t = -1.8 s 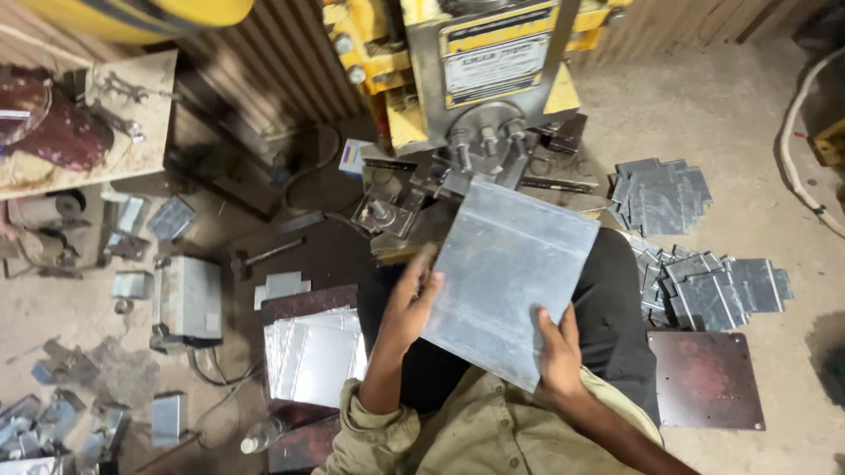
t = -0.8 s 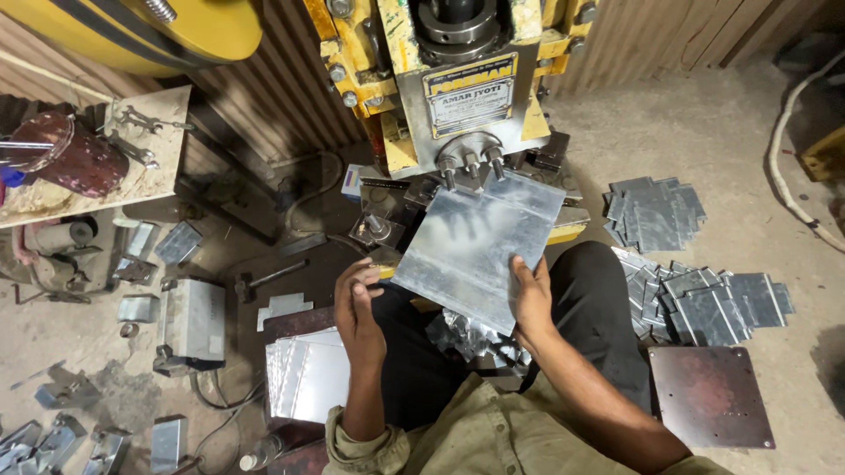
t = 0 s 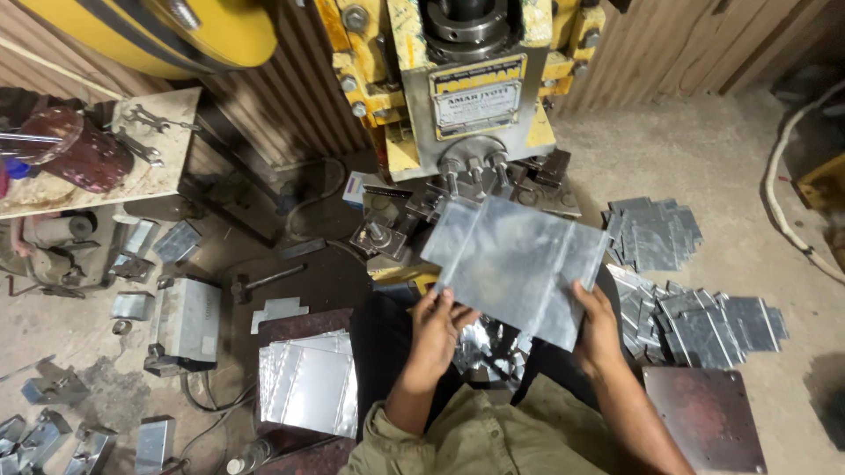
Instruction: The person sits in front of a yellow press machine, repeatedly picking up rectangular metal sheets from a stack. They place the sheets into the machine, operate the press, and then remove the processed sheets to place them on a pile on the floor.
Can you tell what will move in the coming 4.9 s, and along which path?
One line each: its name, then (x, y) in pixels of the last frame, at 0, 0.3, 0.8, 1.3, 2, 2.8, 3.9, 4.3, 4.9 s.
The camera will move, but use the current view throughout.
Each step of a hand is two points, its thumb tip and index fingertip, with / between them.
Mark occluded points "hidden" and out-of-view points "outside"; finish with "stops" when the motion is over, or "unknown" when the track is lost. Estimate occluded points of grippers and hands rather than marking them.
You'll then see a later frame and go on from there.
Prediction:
galvanized metal sheet: (518, 267) (509, 261) (514, 254) (505, 291) (482, 261) (508, 280) (505, 248) (499, 250) (719, 182)
left hand: (449, 291)/(456, 291) (441, 277)/(451, 273) (444, 270)/(455, 271) (411, 280)/(429, 276) (437, 306)/(441, 298) (436, 287)/(444, 279) (451, 269)/(459, 261) (446, 277)/(454, 265) (316, 352)/(313, 349)
right hand: (579, 283)/(566, 275) (567, 265)/(558, 259) (573, 259)/(562, 251) (575, 258)/(554, 261) (520, 266)/(528, 245) (589, 249)/(547, 264) (572, 251)/(556, 247) (561, 270)/(556, 264) (692, 241)/(671, 241)

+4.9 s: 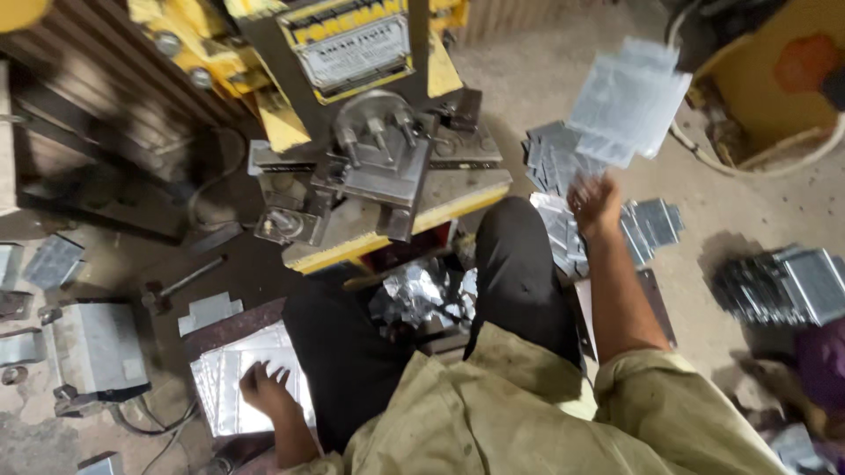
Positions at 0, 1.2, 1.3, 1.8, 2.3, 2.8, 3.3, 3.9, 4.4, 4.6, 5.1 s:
galvanized metal sheet: (629, 103) (569, 169) stops
galvanized metal sheet: (256, 385) (256, 302) (328, 292) (410, 253) (409, 227) (439, 280) (441, 223) (447, 208) (432, 254) (422, 233) (411, 232)
left hand: (256, 359)/(253, 356) (230, 378)/(235, 395) (280, 352)/(278, 356) (303, 294)/(304, 272) (267, 310)/(278, 295) (333, 288)/(349, 279) (368, 257)/(385, 260) (371, 241)/(390, 246) (322, 265)/(352, 252) (343, 295)/(356, 277) (380, 308)/(357, 282)
right hand: (611, 166)/(593, 169) (438, 306)/(427, 274) (434, 323)/(420, 287) (453, 267)/(451, 247) (449, 235)/(449, 219) (494, 240)/(476, 242) (495, 234)/(493, 218) (496, 219)/(492, 201) (510, 222)/(491, 218) (538, 212)/(487, 213) (450, 224)/(446, 209)

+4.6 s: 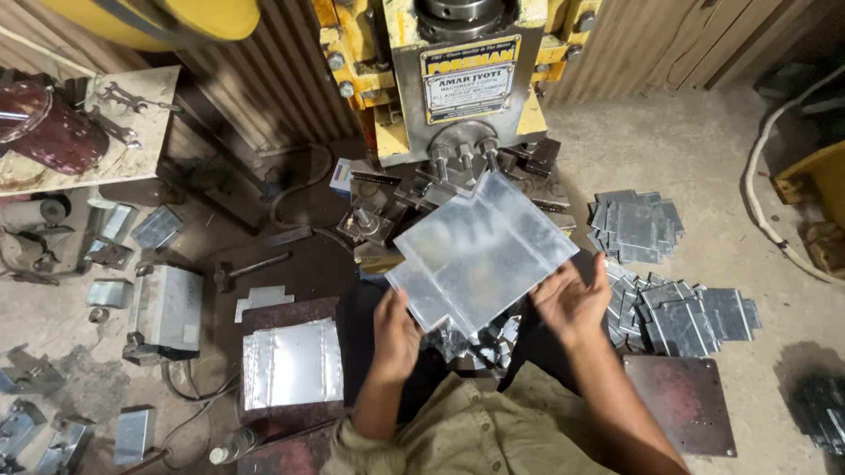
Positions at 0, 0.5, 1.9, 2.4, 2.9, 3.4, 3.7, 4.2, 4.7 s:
galvanized metal sheet: (483, 253) (472, 251) (494, 290) (499, 242) (506, 237) (497, 234) (546, 256) (634, 225) (634, 225)
left hand: (401, 292)/(414, 280) (430, 312)/(414, 285) (414, 279)/(428, 270) (429, 262)/(452, 268) (434, 251)/(456, 256) (429, 250)/(446, 252) (430, 287)/(459, 292) (309, 328)/(301, 326) (329, 344)/(344, 357)
right hand: (598, 257)/(547, 248) (512, 249)/(509, 237) (547, 242)/(527, 247) (560, 261)/(546, 252) (563, 255)/(542, 245) (555, 257)/(537, 253) (612, 298)/(612, 292) (644, 252)/(627, 253) (639, 274)/(634, 269)

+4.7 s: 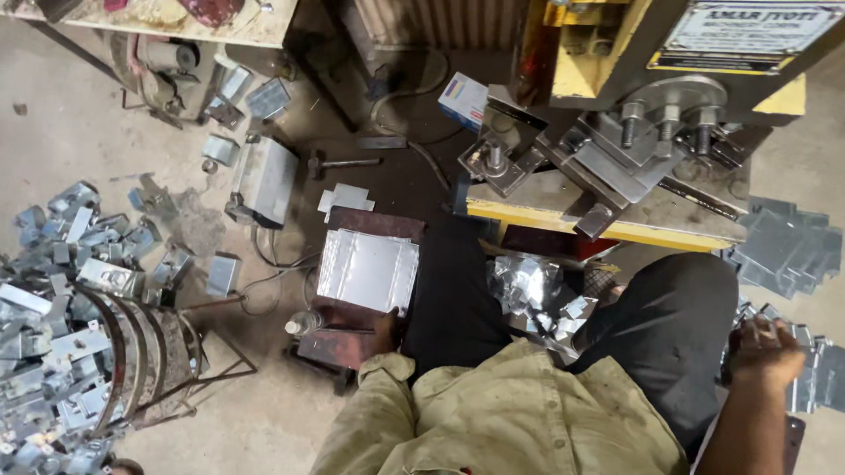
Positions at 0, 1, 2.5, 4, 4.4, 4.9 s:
galvanized metal sheet with small hole: (368, 269) (370, 276) (357, 284) (605, 234) (600, 235) (642, 257)
left hand: (405, 278)/(416, 295) (402, 285)/(384, 288) (353, 298)/(355, 302) (420, 228)/(447, 228) (428, 212)/(453, 212) (546, 257)/(547, 242)
right hand: (787, 316)/(780, 307) (705, 279)/(708, 269) (503, 335)/(498, 329) (636, 270)/(651, 248) (633, 275)/(641, 253) (779, 309)/(707, 280)

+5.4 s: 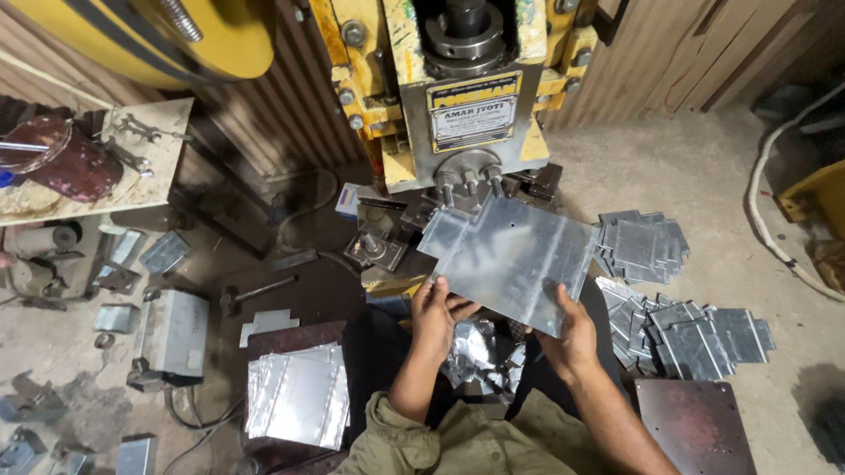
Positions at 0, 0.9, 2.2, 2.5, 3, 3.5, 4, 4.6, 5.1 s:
galvanized metal sheet with small hole: (510, 261) (514, 314) (486, 267) (480, 273) (523, 276) (506, 260) stops
left hand: (441, 278)/(453, 276) (429, 330)/(441, 314) (442, 318)/(442, 304) (391, 300)/(415, 301) (459, 297)/(450, 286) (449, 290)/(444, 285) (451, 287)/(444, 278) stops
right hand: (563, 286)/(540, 283) (623, 309)/(559, 300) (512, 296)/(511, 288) (515, 304)/(513, 295) (612, 282)/(585, 272) (567, 267)/(548, 260) stops

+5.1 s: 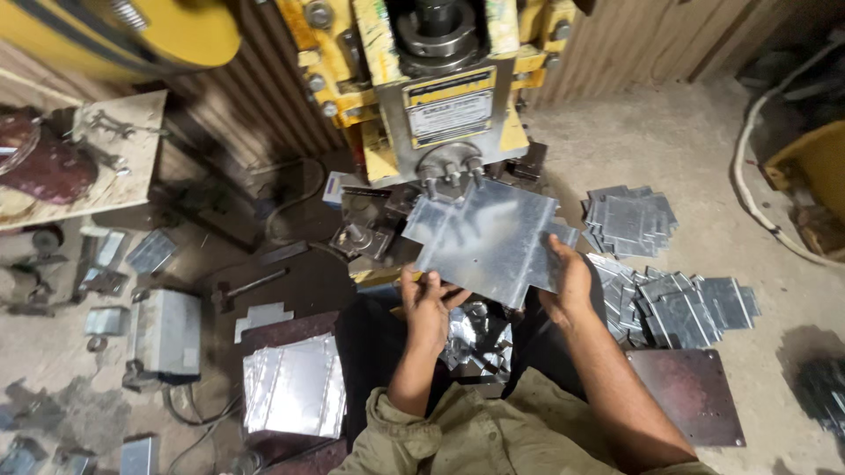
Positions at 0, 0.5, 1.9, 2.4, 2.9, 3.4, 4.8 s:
galvanized metal sheet with small hole: (486, 241) (590, 235) (628, 226) stops
galvanized metal sheet: (296, 385) (296, 385) (296, 385) (291, 386) (289, 383) (296, 313) (461, 257)
left hand: (433, 272)/(426, 264) (363, 325)/(373, 321) (303, 420)/(250, 474) (320, 411)/(255, 469) (304, 420)/(277, 443) (265, 395)/(261, 385) (332, 284)/(344, 277)
right hand: (553, 239)/(536, 236) (662, 272)/(655, 251) (515, 285)/(510, 283) (464, 315)/(457, 312) (393, 357)/(385, 355) (391, 328)/(384, 298) (497, 255)/(498, 245)

